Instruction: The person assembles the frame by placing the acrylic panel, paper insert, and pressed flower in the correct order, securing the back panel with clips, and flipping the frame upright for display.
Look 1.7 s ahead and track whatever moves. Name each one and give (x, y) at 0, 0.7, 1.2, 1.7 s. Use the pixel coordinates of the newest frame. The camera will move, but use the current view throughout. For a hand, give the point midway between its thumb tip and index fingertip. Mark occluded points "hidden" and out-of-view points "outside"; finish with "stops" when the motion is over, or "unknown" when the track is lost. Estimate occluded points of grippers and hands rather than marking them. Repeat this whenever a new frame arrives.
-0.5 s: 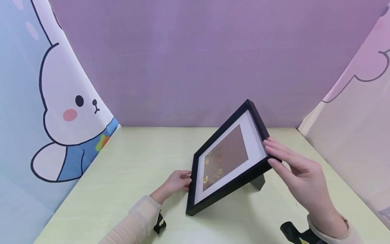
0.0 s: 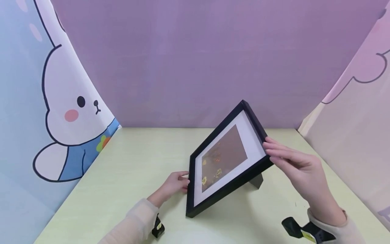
left hand: (188, 178) (185, 183) (187, 189) (185, 187)
right hand: (269, 156) (274, 151) (282, 146) (284, 144)

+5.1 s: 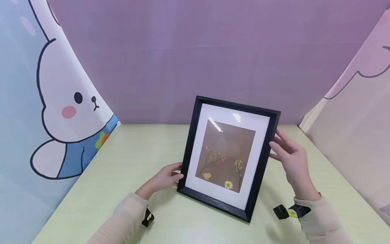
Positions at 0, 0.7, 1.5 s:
right hand: (273, 135) (266, 132) (261, 133)

